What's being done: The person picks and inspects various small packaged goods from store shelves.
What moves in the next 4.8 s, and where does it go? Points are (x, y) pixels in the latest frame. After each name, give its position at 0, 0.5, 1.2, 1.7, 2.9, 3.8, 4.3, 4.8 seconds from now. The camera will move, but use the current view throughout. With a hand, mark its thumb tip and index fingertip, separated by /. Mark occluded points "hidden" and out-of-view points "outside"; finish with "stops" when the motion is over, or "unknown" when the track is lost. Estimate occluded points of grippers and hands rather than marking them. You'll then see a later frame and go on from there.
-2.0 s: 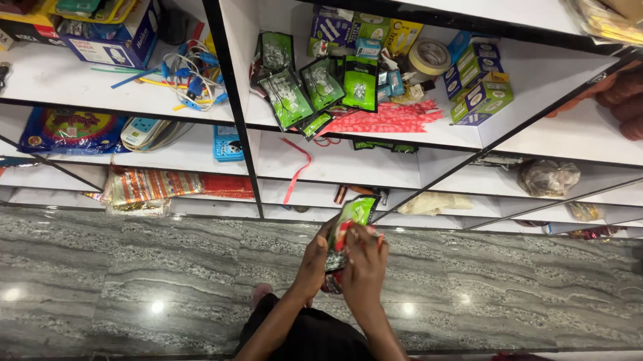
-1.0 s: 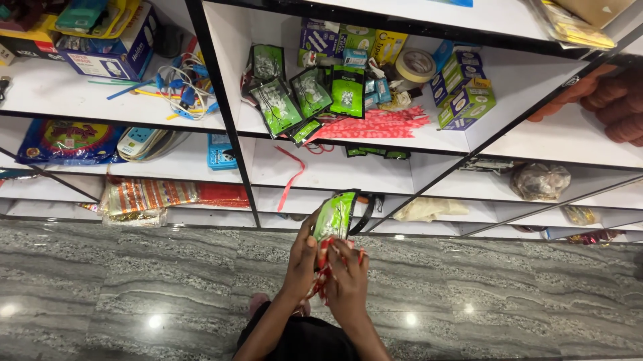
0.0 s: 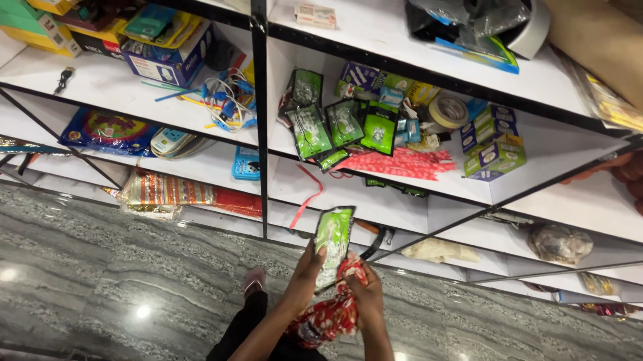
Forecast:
green plastic packet: (333, 244) (361, 114) hidden hidden hidden hidden (307, 89) (307, 89)
red patterned cloth: (335, 306) (362, 202) (339, 192) (343, 193) (342, 190) (351, 179) (353, 157) (359, 166)
left hand: (323, 250)/(327, 236) (268, 245)/(275, 230) (239, 240)/(244, 233) (243, 236)/(252, 229) (248, 231)/(254, 227) (243, 240)/(249, 227) (240, 252)/(244, 238) (267, 286)/(270, 265)
right hand: (346, 274)/(352, 258) (387, 141)/(394, 130) (320, 116)/(323, 119) (322, 127)/(324, 121) (323, 118)/(326, 113) (327, 99)/(331, 97) (345, 90)/(342, 84) (375, 102)/(370, 96)

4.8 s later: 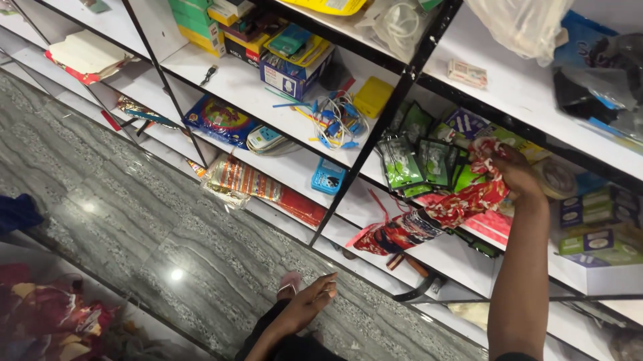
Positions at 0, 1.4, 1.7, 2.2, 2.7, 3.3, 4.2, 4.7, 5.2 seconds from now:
red patterned cloth: (447, 209) (509, 293) (418, 246) (385, 205) (413, 212) (454, 238) (303, 282) (297, 241) (307, 235)
left hand: (329, 297)/(334, 277) (343, 335)/(347, 309) (341, 328)/(345, 302) (339, 298)/(338, 276) (334, 305)/(332, 280) (270, 178)/(264, 147) (275, 293)/(305, 272) (285, 259)/(289, 264) (283, 251)/(294, 239)
right hand: (485, 152)/(479, 144) (604, 243)/(589, 229) (430, 173)/(434, 164) (401, 159)/(418, 145) (435, 155)/(447, 140) (475, 231)/(480, 210) (301, 262)/(316, 245) (287, 224)/(323, 210) (316, 233)/(329, 226)

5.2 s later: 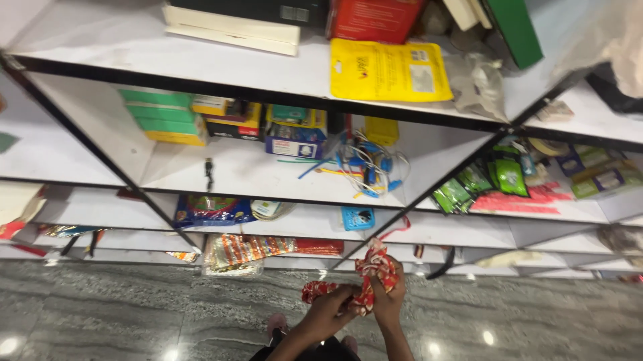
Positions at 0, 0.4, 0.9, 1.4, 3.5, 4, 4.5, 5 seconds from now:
red patterned cloth: (368, 281) (456, 282) (480, 214) (481, 249) hidden hidden (414, 357) outside
blue and green cardboard box: hidden hidden hidden hidden hidden (388, 203) (373, 347) (369, 322)
left hand: (360, 311)/(360, 291) (348, 330)/(349, 309) (364, 341)/(351, 319) (385, 337)/(374, 315) (386, 173)/(375, 164) (388, 219)/(372, 197) outside/(337, 304) (354, 318)/(358, 298)
right hand: (372, 273)/(380, 260) (548, 221)/(541, 222) (472, 179)/(493, 163) (496, 241)/(471, 210) unknown

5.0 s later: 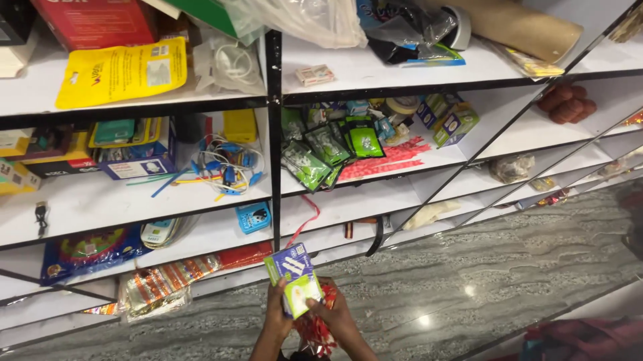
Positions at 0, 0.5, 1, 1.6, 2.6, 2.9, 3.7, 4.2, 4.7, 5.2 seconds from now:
red patterned cloth: (318, 323) (373, 291) (394, 271) (386, 320) (393, 318) (396, 318) (430, 314) (422, 314) (414, 294) (406, 307)
blue and green cardboard box: (294, 280) (320, 270) (365, 270) (367, 267) (377, 280) (374, 283) (402, 301) (393, 289) (384, 279) (385, 274)
left hand: (282, 280)/(289, 267) (300, 264)/(314, 258) (340, 255)/(357, 252) (354, 261)/(363, 260) (364, 270)/(370, 267) (370, 284)/(363, 267) (411, 324)/(405, 279) (407, 311)/(393, 269) (394, 279)/(359, 248) (364, 269)/(352, 250)
right hand: (311, 300)/(312, 282) (408, 249)/(396, 239) (399, 261)/(394, 248) (381, 285)/(382, 274) (396, 272)/(394, 264) (393, 293)/(394, 284) (425, 304)/(423, 296) (427, 300)/(425, 293) (418, 271)/(417, 265) (392, 295)/(401, 272)

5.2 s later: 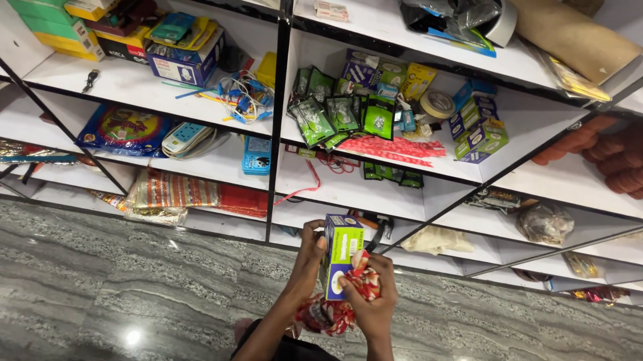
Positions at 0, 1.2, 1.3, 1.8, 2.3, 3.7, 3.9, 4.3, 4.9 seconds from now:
red patterned cloth: (350, 296) (335, 303) (338, 302) (332, 302) (359, 285) (330, 302) (350, 291) (357, 285) (358, 291)
blue and green cardboard box: (344, 257) (326, 250) (328, 252) (325, 251) (353, 253) (332, 241) (347, 254) (340, 249) (344, 248)
left hand: (322, 239)/(325, 224) (327, 239)/(312, 207) (330, 242)/(316, 210) (331, 247)/(318, 221) (351, 267)/(343, 240) (327, 253)/(318, 228) (345, 270)/(333, 238) (344, 274)/(343, 234) (346, 275)/(358, 246)
right hand: (341, 279)/(360, 261) (337, 292)/(340, 287) (343, 286)/(344, 283) (338, 292)/(343, 287) (364, 268)/(367, 263) (339, 280)/(343, 275) (368, 258)/(372, 254) (359, 265)/(361, 259) (376, 255)/(379, 251)

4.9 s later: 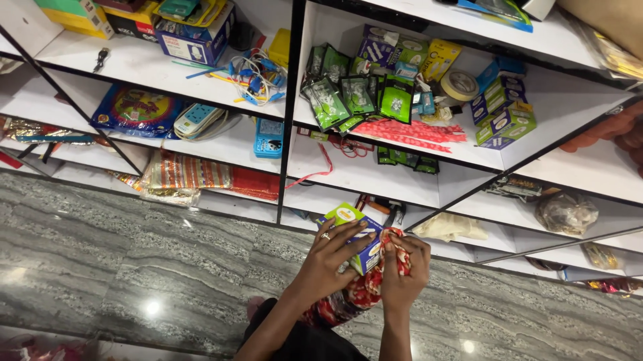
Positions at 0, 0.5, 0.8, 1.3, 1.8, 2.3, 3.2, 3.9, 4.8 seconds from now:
red patterned cloth: (370, 281) (379, 267) (362, 283) (360, 281) (364, 280) (366, 283) (389, 263) (384, 268) (375, 266)
blue and green cardboard box: (356, 238) (356, 234) (355, 229) (353, 228) (356, 231) (357, 235) (353, 267) (352, 260) (348, 233)
left hand: (357, 265)/(371, 236) (357, 260)/(372, 232) (352, 259)/(370, 228) (353, 257)/(370, 229) (353, 263)/(374, 234) (353, 265)/(373, 235) (344, 230)/(365, 222) (335, 223)/(360, 223) (318, 219)/(342, 215)
right hand: (389, 246)/(392, 241) (387, 244)/(391, 240) (372, 257)/(373, 251) (371, 256)/(373, 252) (380, 255)/(384, 250) (386, 251)/(391, 247) (390, 247)/(393, 241) (380, 262)/(379, 258) (374, 254)/(380, 251)

